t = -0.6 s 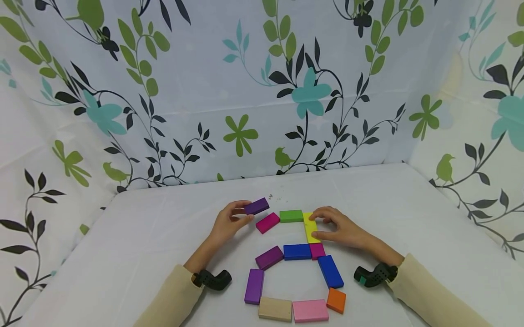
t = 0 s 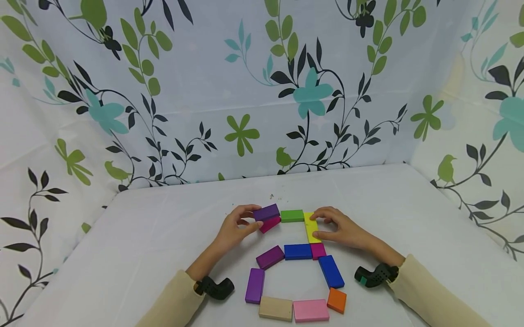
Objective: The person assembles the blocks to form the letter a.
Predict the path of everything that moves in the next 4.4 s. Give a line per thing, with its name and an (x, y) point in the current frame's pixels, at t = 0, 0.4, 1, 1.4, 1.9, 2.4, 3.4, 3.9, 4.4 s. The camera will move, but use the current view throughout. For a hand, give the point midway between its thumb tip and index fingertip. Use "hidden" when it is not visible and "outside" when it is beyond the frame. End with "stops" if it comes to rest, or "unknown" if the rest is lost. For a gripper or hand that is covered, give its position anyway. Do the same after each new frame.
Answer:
dark purple rectangular block: (266, 213) (270, 218) (281, 230) (287, 239) (297, 251) (311, 263) (342, 291) (356, 303) (365, 310)
left hand: (257, 215) (261, 220) (270, 232) (277, 241) (287, 251) (299, 262) (328, 287) (342, 298) (352, 305)

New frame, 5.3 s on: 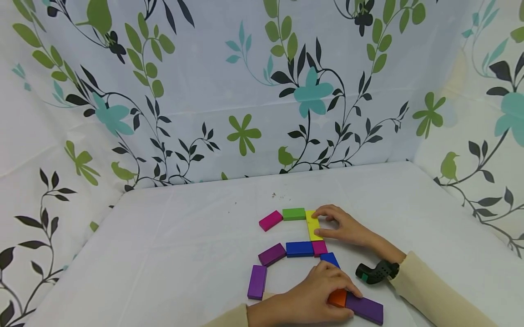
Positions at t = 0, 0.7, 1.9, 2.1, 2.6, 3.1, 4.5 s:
left hand: (351, 305) (348, 304) (316, 269) (309, 259) (285, 233) (274, 227) (262, 223)

